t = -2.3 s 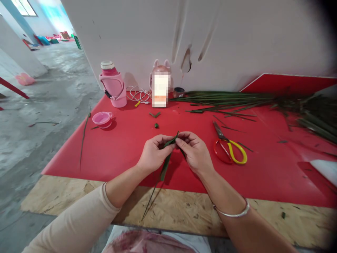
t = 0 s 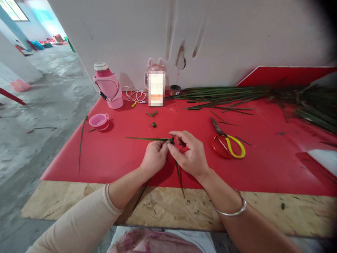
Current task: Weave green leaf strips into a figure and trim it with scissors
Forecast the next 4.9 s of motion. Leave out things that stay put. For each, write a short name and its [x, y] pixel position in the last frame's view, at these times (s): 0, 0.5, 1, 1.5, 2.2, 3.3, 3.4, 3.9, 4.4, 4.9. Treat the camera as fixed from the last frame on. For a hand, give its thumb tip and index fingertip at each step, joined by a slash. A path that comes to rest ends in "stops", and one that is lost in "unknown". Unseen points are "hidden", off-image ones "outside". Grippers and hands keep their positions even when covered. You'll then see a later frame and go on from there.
woven green leaf strips: [171, 142] [169, 140] [168, 138] [167, 137] [174, 144] [184, 147] [181, 144] [176, 134] [171, 137] [171, 138]
left hand: [171, 141]/[172, 150] [170, 139]/[175, 142] [170, 137]/[167, 142] [166, 135]/[166, 135] [173, 143]/[174, 144] [187, 153]/[188, 145] [183, 149]/[183, 142] [162, 128]/[170, 130] [174, 140]/[178, 137] [175, 141]/[172, 137]
right hand: [171, 144]/[169, 134] [173, 141]/[170, 141] [179, 139]/[176, 140] [178, 141]/[174, 142] [178, 137]/[176, 134] [185, 132]/[186, 137] [186, 129]/[183, 135] [178, 138]/[174, 140] [219, 113]/[205, 118] [175, 138]/[173, 138]

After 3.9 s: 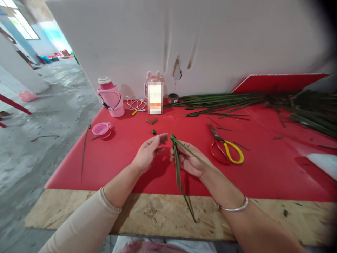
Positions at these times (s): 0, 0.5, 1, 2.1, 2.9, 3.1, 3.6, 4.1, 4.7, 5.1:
woven green leaf strips: [174, 141] [170, 145] [170, 145] [170, 144] [170, 148] [170, 151] [168, 147] [173, 150] stops
left hand: [161, 136]/[168, 137] [173, 147]/[176, 144] [173, 148]/[171, 144] [171, 148]/[173, 143] [173, 148]/[174, 146] [170, 145]/[172, 146] [169, 145]/[171, 146] [172, 149]/[175, 150] [174, 149]/[177, 149] [175, 149]/[177, 148]
right hand: [176, 145]/[173, 147] [214, 121]/[202, 125] [174, 145]/[172, 145] [174, 145]/[173, 143] [172, 144]/[172, 143] [171, 146]/[171, 144] [172, 144]/[172, 142] [172, 143]/[173, 145] [173, 142]/[174, 142] [171, 142]/[173, 142]

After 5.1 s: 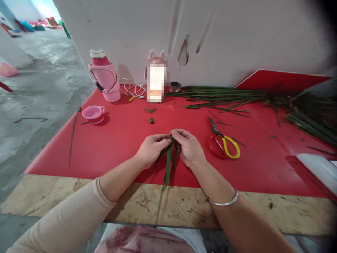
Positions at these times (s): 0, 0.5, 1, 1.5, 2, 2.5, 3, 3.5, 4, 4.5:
woven green leaf strips: [172, 141] [167, 141] [165, 142] [166, 142] [165, 137] [167, 135] [168, 136] [168, 140] stops
left hand: [175, 140]/[177, 139] [168, 134]/[168, 139] [166, 133]/[165, 140] [165, 133]/[165, 138] [165, 131]/[165, 134] [166, 130]/[168, 136] [172, 136]/[174, 134] [175, 145]/[178, 144] [173, 140]/[166, 138] [173, 142]/[168, 142]
right hand: [171, 132]/[172, 132] [169, 137]/[171, 137] [169, 145]/[163, 141] [170, 145]/[162, 141] [167, 144]/[168, 136] [170, 140]/[171, 137] [177, 135]/[172, 134] [169, 137]/[178, 128] [177, 139]/[173, 132] [174, 139]/[173, 137]

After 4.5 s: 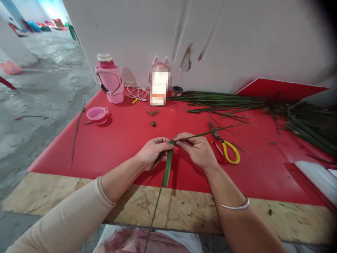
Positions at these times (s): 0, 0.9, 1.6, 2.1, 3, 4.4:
woven green leaf strips: [172, 143] [178, 141] [173, 139] [175, 141] [178, 148] [169, 136]
left hand: [175, 145]/[170, 146] [181, 152]/[181, 139] [176, 142]/[176, 140] [177, 143]/[176, 146] [181, 151]/[177, 153] [171, 138]/[171, 134]
right hand: [176, 143]/[175, 141] [181, 139]/[187, 127] [177, 137]/[181, 132] [189, 131]/[187, 127] [186, 135]/[183, 135] [178, 135]/[177, 136]

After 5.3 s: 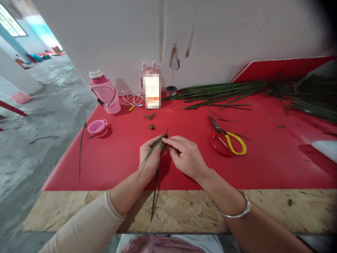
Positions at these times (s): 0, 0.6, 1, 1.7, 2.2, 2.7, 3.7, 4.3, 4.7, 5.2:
woven green leaf strips: [164, 140] [167, 137] [163, 136] [159, 136] [160, 134] [164, 135] [161, 133] [159, 133] [163, 135] [163, 136]
left hand: [167, 141]/[165, 136] [167, 139]/[167, 137] [164, 137]/[164, 136] [160, 136]/[161, 133] [160, 137]/[162, 133] [164, 138]/[165, 133] [162, 137]/[162, 133] [162, 137]/[163, 133] [164, 139]/[165, 134] [166, 139]/[165, 134]
right hand: [172, 146]/[160, 141] [177, 135]/[178, 134] [187, 138]/[182, 124] [161, 130]/[161, 130] [164, 133]/[161, 129] [166, 128]/[169, 121] [164, 131]/[166, 128] [163, 131]/[163, 133] [165, 129]/[169, 137] [169, 133]/[162, 131]

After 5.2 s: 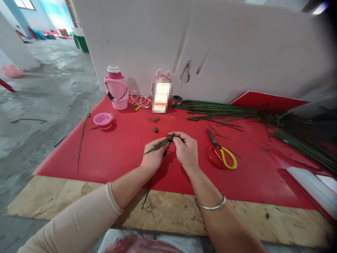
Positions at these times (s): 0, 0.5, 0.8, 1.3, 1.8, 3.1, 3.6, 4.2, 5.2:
woven green leaf strips: [170, 139] [165, 137] [161, 134] [163, 136] [159, 136] [169, 140] [168, 139] [172, 139] [165, 146]
left hand: [172, 143]/[171, 138] [166, 139]/[164, 131] [162, 137]/[160, 130] [164, 138]/[163, 131] [162, 137]/[159, 132] [170, 141]/[169, 137] [170, 142]/[168, 137] [172, 141]/[171, 138] [168, 138]/[166, 140]
right hand: [175, 137]/[169, 135] [169, 135]/[163, 134] [165, 140]/[162, 132] [168, 140]/[165, 133] [162, 144]/[160, 145] [174, 141]/[172, 141] [172, 140]/[168, 138] [175, 139]/[172, 140] [166, 144]/[166, 147]

